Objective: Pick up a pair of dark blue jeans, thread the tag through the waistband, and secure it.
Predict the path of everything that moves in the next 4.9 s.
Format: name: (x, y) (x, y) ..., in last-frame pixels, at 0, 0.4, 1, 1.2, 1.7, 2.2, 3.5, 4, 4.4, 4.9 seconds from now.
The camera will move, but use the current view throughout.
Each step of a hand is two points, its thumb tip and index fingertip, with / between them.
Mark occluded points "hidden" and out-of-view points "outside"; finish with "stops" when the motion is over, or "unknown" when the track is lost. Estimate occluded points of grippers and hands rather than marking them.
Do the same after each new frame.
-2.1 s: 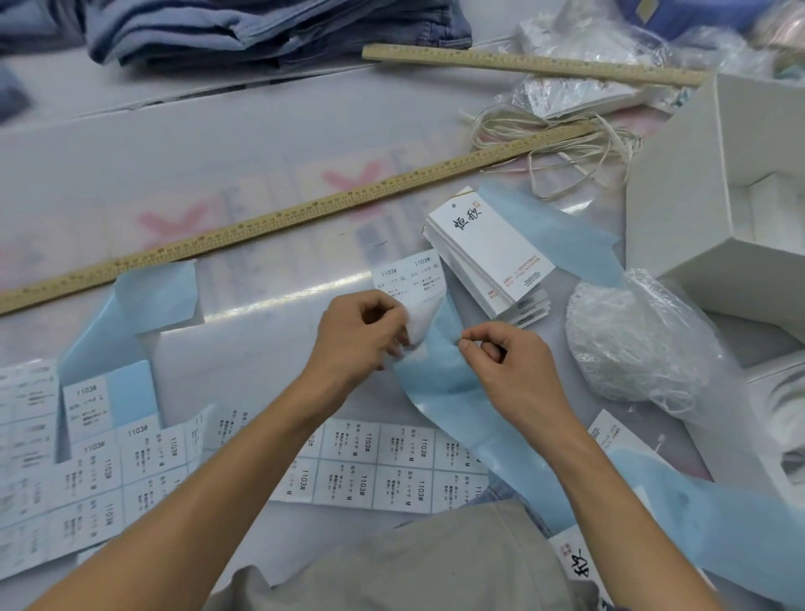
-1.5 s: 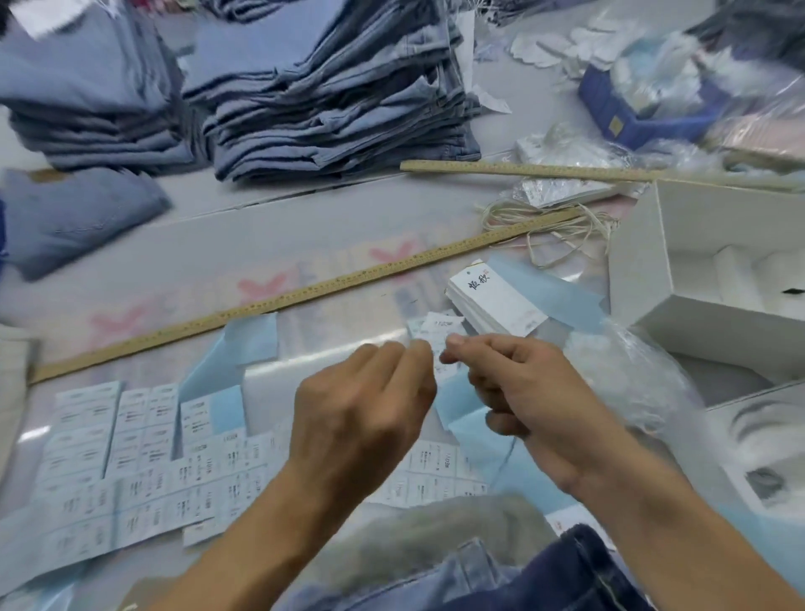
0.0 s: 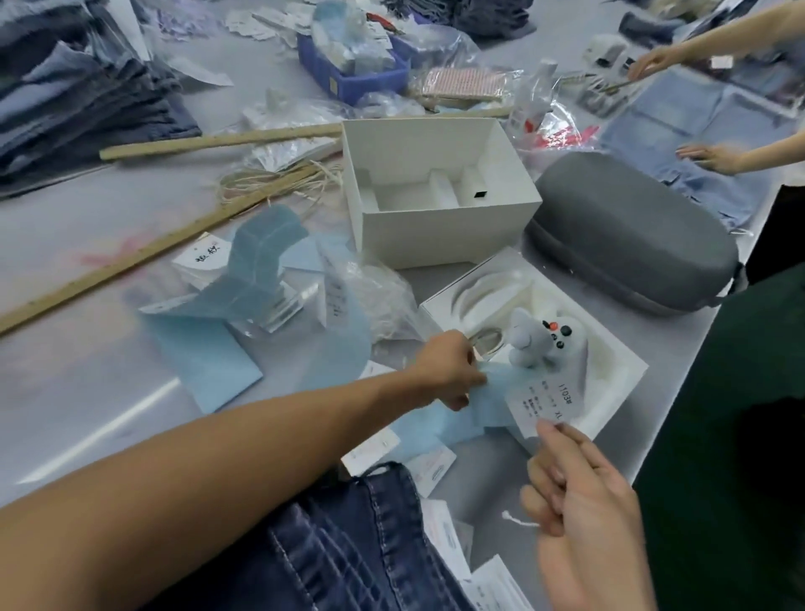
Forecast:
white size sticker: (547, 401) (550, 403) (544, 405) (554, 404) (523, 415) (534, 418) (530, 406) (227, 495) hidden outside
long blue sticker backing strip: (342, 346) (314, 336) (168, 285) (192, 318) (56, 484) hidden hidden hidden hidden hidden
white hang tag with calligraphy: (398, 393) (398, 393) (398, 393) (398, 393) (398, 393) (405, 398) (378, 386) (237, 426) (103, 443) (59, 487)
right hand: (532, 425)/(541, 430) (533, 428)/(538, 431) (531, 427)/(540, 431) (542, 427)/(552, 432) (515, 435)/(523, 442) (529, 435)/(533, 439) (532, 430)/(537, 437) outside/(259, 527) unknown

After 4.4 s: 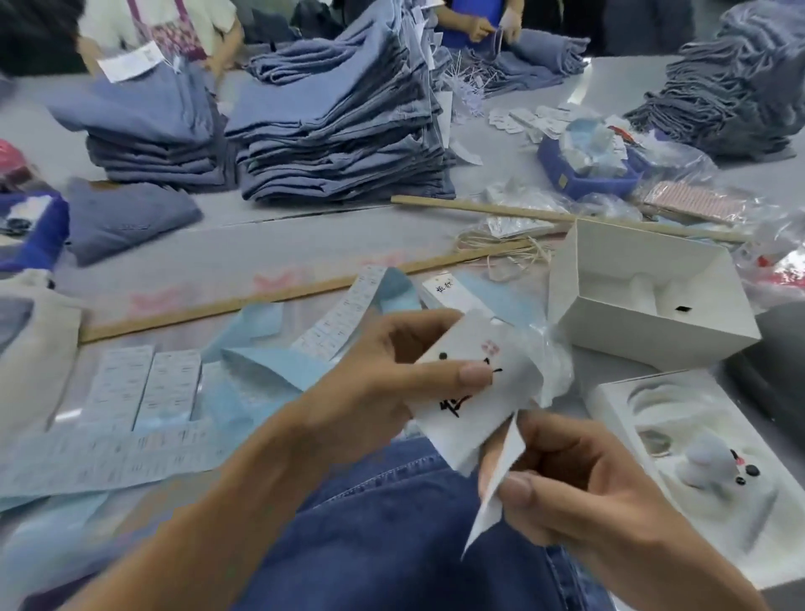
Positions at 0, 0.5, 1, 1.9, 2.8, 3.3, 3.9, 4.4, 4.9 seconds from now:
white size sticker: (497, 479) (442, 402) (443, 421) (422, 416) (431, 509) (474, 520) (479, 550) (470, 537) (498, 549)
white hang tag with calligraphy: (475, 388) (418, 401) (428, 426) (418, 428) (414, 518) (462, 547) (467, 550) (475, 559) (543, 592)
white tag string fastener: hidden (473, 528) (499, 526) (524, 424) (477, 434) (498, 441) (444, 436) (448, 445) hidden
left hand: (484, 385)/(499, 360) (415, 369)/(435, 361) (419, 384)/(451, 375) (432, 401)/(438, 376) (417, 422)/(425, 426) (446, 451)/(460, 416) (437, 454)/(442, 432) (445, 460)/(446, 435) (479, 461)/(479, 451)
right hand: (503, 494)/(496, 496) (437, 433)/(459, 448) (468, 440)/(450, 442) (466, 420)/(468, 394) (492, 447)/(483, 430) (466, 425)/(462, 427) (457, 440)/(455, 442) (458, 454)/(460, 459) (482, 458)/(470, 460)

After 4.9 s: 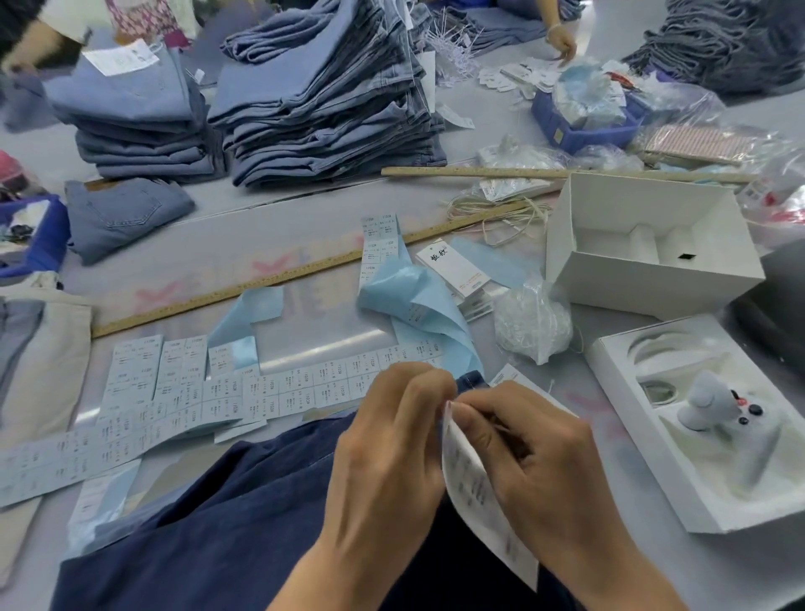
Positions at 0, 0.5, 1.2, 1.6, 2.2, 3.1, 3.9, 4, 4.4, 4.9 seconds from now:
white hang tag with calligraphy: (482, 498) hidden hidden hidden hidden hidden (675, 583) (685, 602) outside outside
white tag string fastener: hidden hidden outside outside outside (599, 545) (612, 542) (621, 547) (675, 541) outside
dark blue jeans: (270, 529) (270, 529) (270, 529) (270, 529) (416, 604) outside outside stops
left hand: (455, 405)/(452, 395) (669, 343)/(739, 326) (624, 580)/(601, 593) (665, 588)/(602, 587) outside/(579, 600) (622, 570)/(627, 580) (612, 471)/(609, 468) (629, 484)/(621, 472) (703, 496)/(683, 474) (707, 554)/(713, 547)
right hand: (459, 404)/(451, 408) (664, 398)/(681, 371) outside outside outside (628, 599)/(627, 601) outside/(676, 598) outside/(673, 601) outside/(690, 586) outside

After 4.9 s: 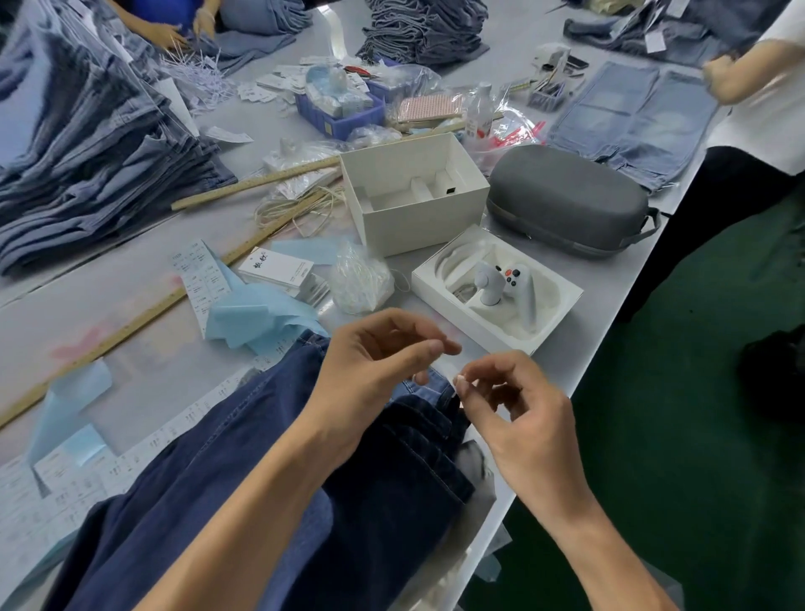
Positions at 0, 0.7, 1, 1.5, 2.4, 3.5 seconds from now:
white hang tag with calligraphy: (468, 410) (479, 419) (477, 419) (475, 430) (470, 428) hidden
white tag string fastener: (458, 379) (468, 370) (464, 364) (456, 380) (447, 387) (447, 402)
left hand: (440, 347)/(441, 342) (456, 363)/(456, 358) (456, 363)/(452, 354) (454, 367)/(436, 338) (449, 371)/(432, 348) (381, 439)/(387, 411)
right hand: (456, 386)/(463, 376) (488, 356)/(484, 345) (480, 359)/(477, 346) (471, 370)/(465, 360) (464, 372)/(456, 360) (464, 424)/(446, 410)

